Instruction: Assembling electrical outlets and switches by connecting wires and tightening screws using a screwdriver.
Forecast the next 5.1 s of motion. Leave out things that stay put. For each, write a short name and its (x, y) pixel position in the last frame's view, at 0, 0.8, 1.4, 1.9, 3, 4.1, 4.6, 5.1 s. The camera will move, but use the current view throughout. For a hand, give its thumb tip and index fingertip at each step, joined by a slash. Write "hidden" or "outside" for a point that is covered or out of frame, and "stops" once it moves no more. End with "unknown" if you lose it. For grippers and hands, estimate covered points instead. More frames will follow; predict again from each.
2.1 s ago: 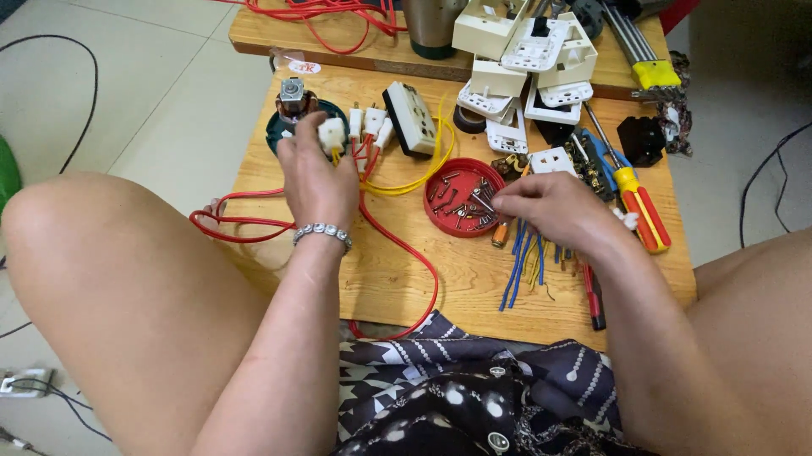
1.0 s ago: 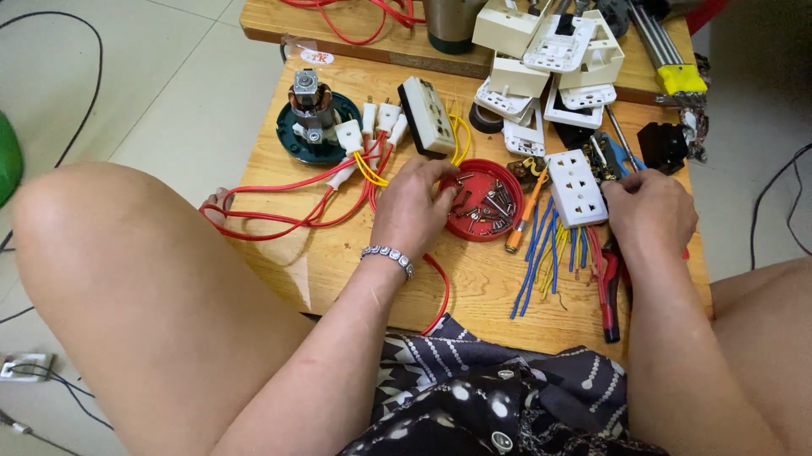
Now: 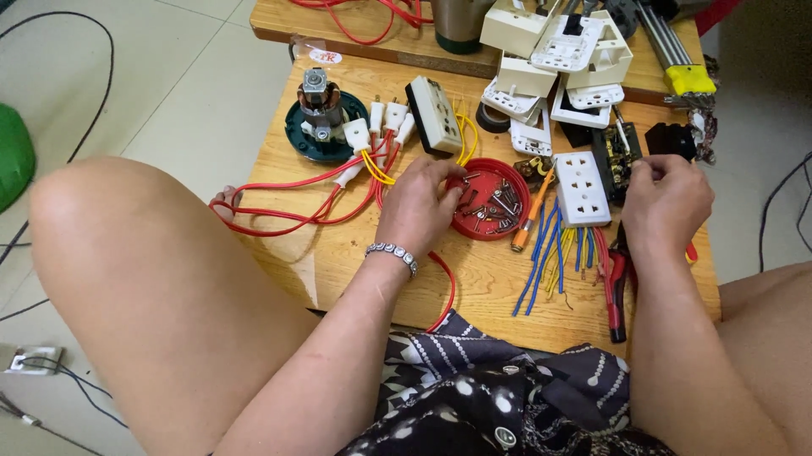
black socket base with brass terminals: (617, 161) (613, 152) (627, 146) (487, 158) (423, 168) (439, 163) (443, 151) (448, 144)
small orange screwdriver: (535, 209) (535, 209) (535, 209) (535, 209) (535, 209) (546, 212) (556, 197) (495, 199)
left hand: (456, 192)/(459, 177) (457, 193)/(462, 179) (459, 192)/(463, 179) (470, 144)/(464, 155) (426, 142)/(417, 147) (423, 131)/(423, 137) (437, 143)/(436, 132) (437, 137)/(432, 126)
right hand: (644, 167)/(648, 168) (616, 165)/(640, 167) (648, 156)/(663, 165) (499, 178)/(512, 173) (536, 205)/(536, 212) (541, 192)/(541, 190) (545, 217)/(567, 205) (523, 206)/(509, 197)

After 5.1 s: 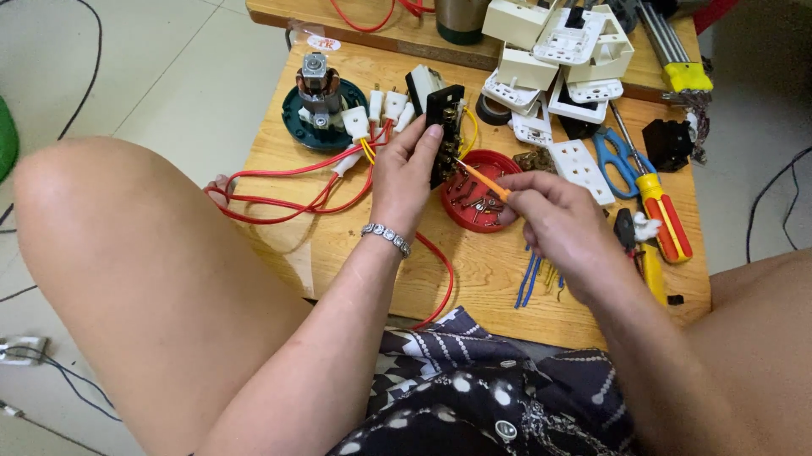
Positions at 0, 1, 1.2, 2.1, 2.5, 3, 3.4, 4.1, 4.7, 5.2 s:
black socket base with brass terminals: (445, 136) (458, 138) (454, 137) (454, 136) (450, 134) (454, 135) (454, 136) (454, 136) (446, 137) (455, 154)
small orange screwdriver: (495, 187) (494, 198) (500, 196) (495, 192) (507, 184) (502, 182) (502, 184) (502, 184) (514, 171) (552, 193)
left hand: (434, 129)/(429, 118) (448, 138)/(447, 122) (446, 135)/(445, 120) (444, 134)/(443, 119) (438, 129)/(435, 115) (442, 132)/(442, 117) (442, 131)/(442, 116) (442, 131)/(442, 116) (436, 129)/(436, 115) (436, 133)/(439, 133)
right hand: (520, 198)/(506, 190) (507, 201)/(496, 199) (498, 212)/(493, 189) (512, 203)/(500, 198) (514, 205)/(512, 185) (518, 196)/(508, 179) (516, 203)/(509, 187) (522, 197)/(510, 188) (520, 199)/(525, 180) (544, 190)/(556, 178)

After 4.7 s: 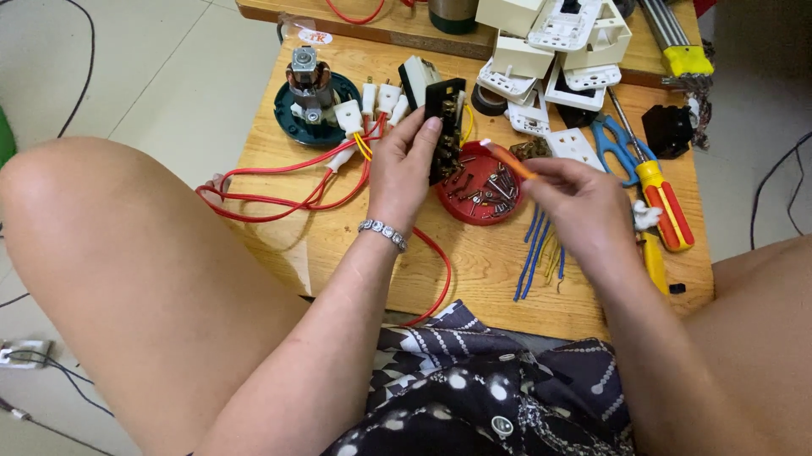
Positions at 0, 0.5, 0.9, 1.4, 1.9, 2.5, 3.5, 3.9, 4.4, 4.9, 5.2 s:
black socket base with brass terminals: (445, 129) (455, 146) (489, 165) (527, 149) (548, 136) (544, 134) (481, 167) (478, 170) (494, 155) stops
small orange screwdriver: (515, 163) (555, 185) (560, 179) stops
white plug with yellow wires: (351, 124) (351, 124) (351, 124) (355, 124) (366, 128) (382, 136) (405, 158) (407, 154) (404, 150) (396, 158) (391, 165)
left hand: (436, 121)/(435, 107) (435, 125)/(439, 126) (473, 152)/(472, 142) (443, 172)/(436, 156) (453, 164)/(457, 154) (449, 210)/(456, 202) (474, 162)/(474, 153) (469, 167)/(471, 157) (451, 140)/(458, 144) (446, 128)/(446, 126) (453, 123)/(456, 119)
right hand: (522, 192)/(527, 172) (547, 182)/(559, 170) (521, 169)/(504, 179) (550, 156)/(540, 167) (567, 152)/(557, 151) (566, 152)/(560, 159) (509, 173)/(493, 178) (505, 175)/(491, 182) (518, 166)/(513, 171) stops

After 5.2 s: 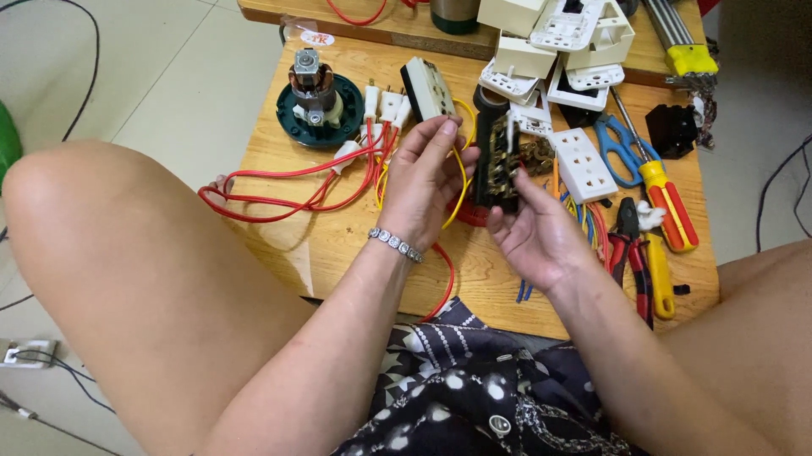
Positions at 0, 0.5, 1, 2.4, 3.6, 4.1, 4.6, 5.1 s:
black socket base with brass terminals: (496, 158) (541, 132) (516, 147) (506, 150) (489, 157) (484, 162) stops
left hand: (450, 125)/(453, 120) (478, 152)/(476, 141) (481, 172)/(490, 159) (483, 181)/(487, 146) (479, 164)/(477, 157) (480, 172)/(477, 167) stops
right hand: (522, 168)/(510, 175) (569, 142)/(552, 155) (542, 160)/(532, 168) (530, 165)/(526, 169) (525, 168)/(522, 154) (492, 182)/(499, 166) (511, 175)/(510, 178) (497, 182)/(490, 163)

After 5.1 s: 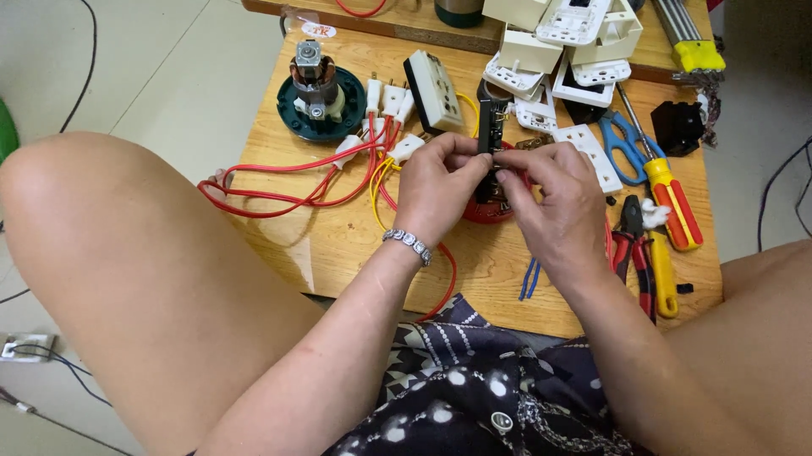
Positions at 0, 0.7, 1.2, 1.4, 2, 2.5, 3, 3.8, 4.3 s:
right hand: (505, 175)/(498, 155) (509, 168)/(506, 173) (506, 176)/(497, 150) (511, 169)/(500, 155) (511, 167)/(508, 163) (515, 174)/(506, 173) (521, 162)/(518, 160) (521, 164)/(520, 162) (510, 167)/(511, 166)

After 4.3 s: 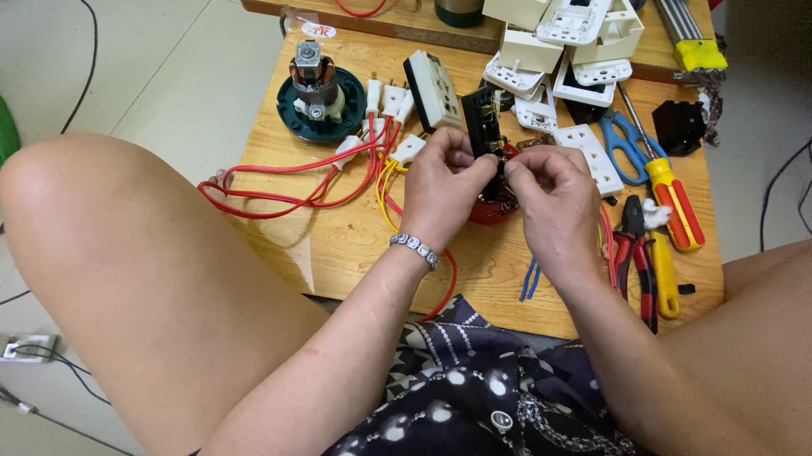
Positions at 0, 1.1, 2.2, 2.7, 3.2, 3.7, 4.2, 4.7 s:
black socket base with brass terminals: (486, 139) (499, 138) (508, 137) (505, 144) (500, 147) (501, 137) (498, 135) (439, 106)
white plug with yellow wires: (402, 156) (403, 151) (403, 151) (406, 150) (406, 151) (404, 151) (410, 153) (443, 209)
left hand: (488, 165)/(479, 160) (492, 148)/(480, 141) (487, 165)/(487, 149) (486, 156)/(488, 150) (480, 156)/(481, 158) (484, 157)/(468, 150) (489, 162)/(489, 154) (444, 135)/(439, 121)
right hand: (510, 168)/(511, 167) (539, 156)/(526, 157) (525, 159)/(526, 149) (533, 162)/(528, 159) (528, 166)/(522, 159) (530, 160)/(525, 147) (526, 155)/(526, 142) (546, 198)/(564, 186)

